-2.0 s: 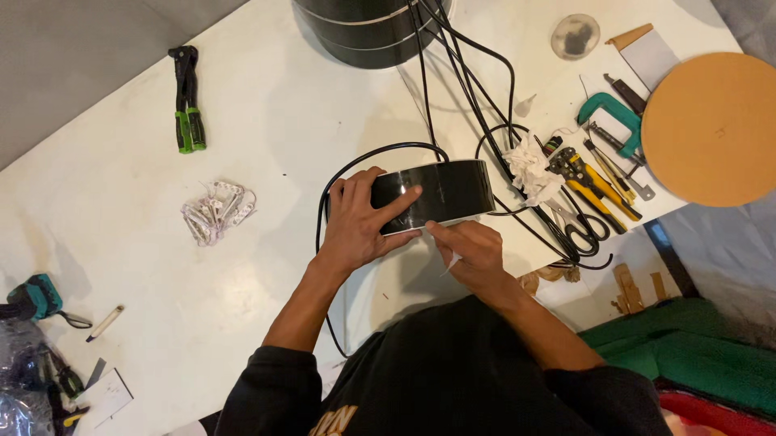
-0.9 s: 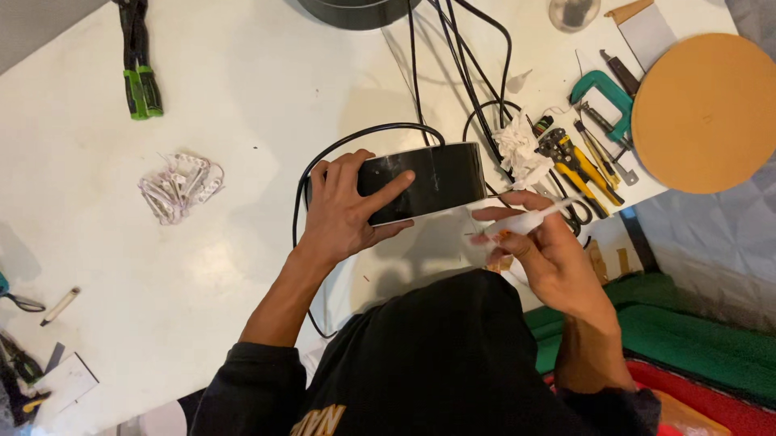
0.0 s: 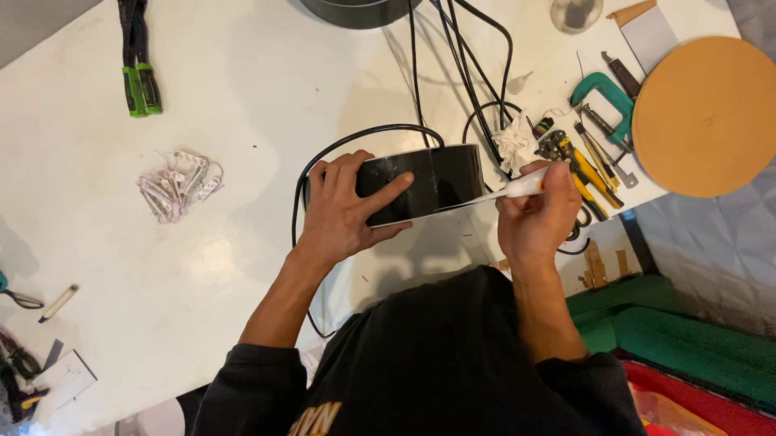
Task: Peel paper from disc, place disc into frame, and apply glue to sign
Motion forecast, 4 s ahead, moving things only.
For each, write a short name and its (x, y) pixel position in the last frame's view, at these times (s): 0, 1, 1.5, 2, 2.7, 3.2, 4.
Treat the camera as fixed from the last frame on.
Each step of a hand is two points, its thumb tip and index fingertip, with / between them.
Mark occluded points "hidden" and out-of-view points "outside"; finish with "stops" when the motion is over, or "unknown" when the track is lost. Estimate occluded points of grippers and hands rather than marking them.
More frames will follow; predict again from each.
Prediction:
small white glue bottle: (525, 184) (522, 186) (520, 187) (531, 185) (450, 229) stops
right hand: (568, 167)/(526, 172) (529, 167)/(510, 179) (528, 167)/(511, 180) (554, 168)/(528, 173) (425, 220)/(426, 207) stops

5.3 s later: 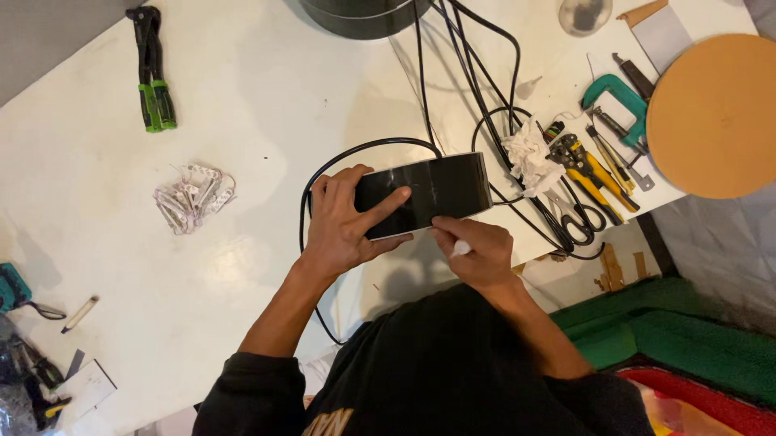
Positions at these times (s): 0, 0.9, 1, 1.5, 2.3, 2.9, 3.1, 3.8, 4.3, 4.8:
black round sign frame with white disc and cable: (410, 196) (420, 195) (420, 195) (425, 189) (430, 186) (439, 187) (439, 191) (432, 193) (425, 197) (421, 196)
small white glue bottle: (461, 248) (449, 258) (452, 256) (469, 244) (482, 240) (490, 236) (495, 236) (498, 232) (491, 243) (480, 248)
left hand: (412, 233)/(410, 189) (425, 230)/(430, 185) (422, 230)/(431, 184) (422, 229)/(397, 174) (432, 230)/(413, 170) (437, 226)/(424, 173) (436, 227)/(423, 175) (431, 232)/(416, 180) stops
right hand: (438, 226)/(435, 217) (443, 234)/(429, 228) (443, 233)/(432, 225) (447, 218)/(443, 215) (455, 216)/(457, 210) (466, 213)/(466, 212) (469, 214)/(473, 208) (466, 215)/(475, 206) (464, 219)/(465, 217) (453, 225)/(451, 222)

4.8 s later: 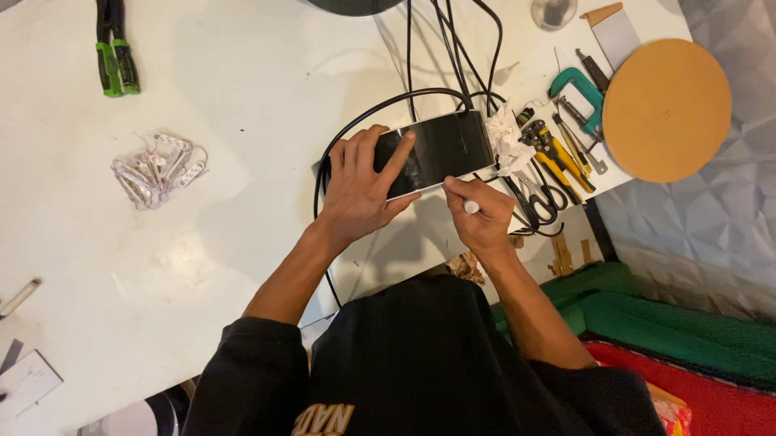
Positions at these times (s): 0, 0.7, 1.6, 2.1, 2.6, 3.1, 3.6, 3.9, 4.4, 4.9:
black round sign frame with white disc and cable: (417, 155) (407, 157) (415, 155) (427, 159) (436, 160) (431, 157) (431, 151) (431, 151) (438, 150) (436, 146)
small white glue bottle: (470, 207) (462, 215) hidden hidden hidden hidden (526, 182) (524, 181) (532, 177) hidden
left hand: (420, 191)/(414, 136) (395, 198)/(385, 143) (389, 196)/(379, 141) (395, 201)/(388, 142) (403, 200)/(395, 146) (404, 198)/(394, 143) (408, 195)/(395, 139) (407, 194)/(395, 139) (414, 192)/(403, 137) (425, 191)/(414, 131)
right hand: (445, 186)/(444, 181) (456, 215)/(454, 205) (501, 213)/(501, 200) (501, 211)/(526, 191) (512, 208)/(522, 189) (505, 197)/(503, 197) (498, 195)/(505, 187) (498, 194)/(506, 186) (512, 198)/(517, 195) (491, 188)/(476, 178)

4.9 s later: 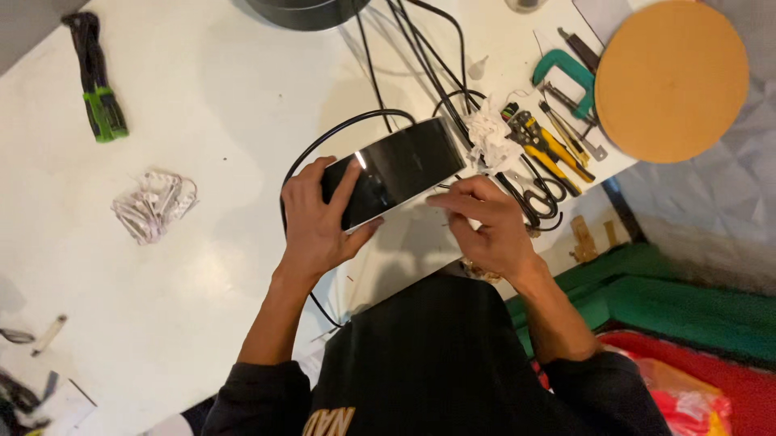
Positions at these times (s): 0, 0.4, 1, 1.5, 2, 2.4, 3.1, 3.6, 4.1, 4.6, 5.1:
black round sign frame with white disc and cable: (387, 173) (346, 190) (324, 198) (319, 199) (324, 199) (317, 201) (314, 199) (313, 200) (315, 201) (308, 206) (308, 206)
left hand: (384, 218)/(359, 163) (345, 226)/(327, 174) (334, 234)/(312, 182) (330, 232)/(310, 181) (333, 236)/(311, 183) (322, 235)/(298, 184) (321, 234)/(293, 183) (316, 238)/(292, 186) (321, 238)/(295, 185) (317, 241)/(291, 186) (315, 239)/(287, 185)
right hand: (451, 210)/(431, 203) (382, 209)/(370, 217) (358, 224)/(354, 226) (351, 222)/(353, 223) (363, 223)/(359, 222) (359, 216)/(357, 222) (352, 222)/(356, 224) (382, 199)/(372, 206) (374, 211)/(361, 215) (357, 214)/(346, 222) (361, 216)/(351, 222)

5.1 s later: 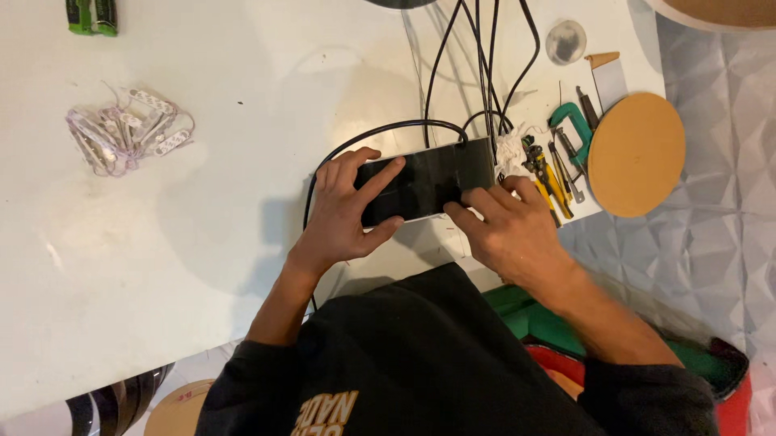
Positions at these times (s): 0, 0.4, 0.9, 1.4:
left hand: (405, 217)/(403, 158) (424, 223)/(421, 159) (440, 215)/(430, 145) (445, 212)/(427, 136)

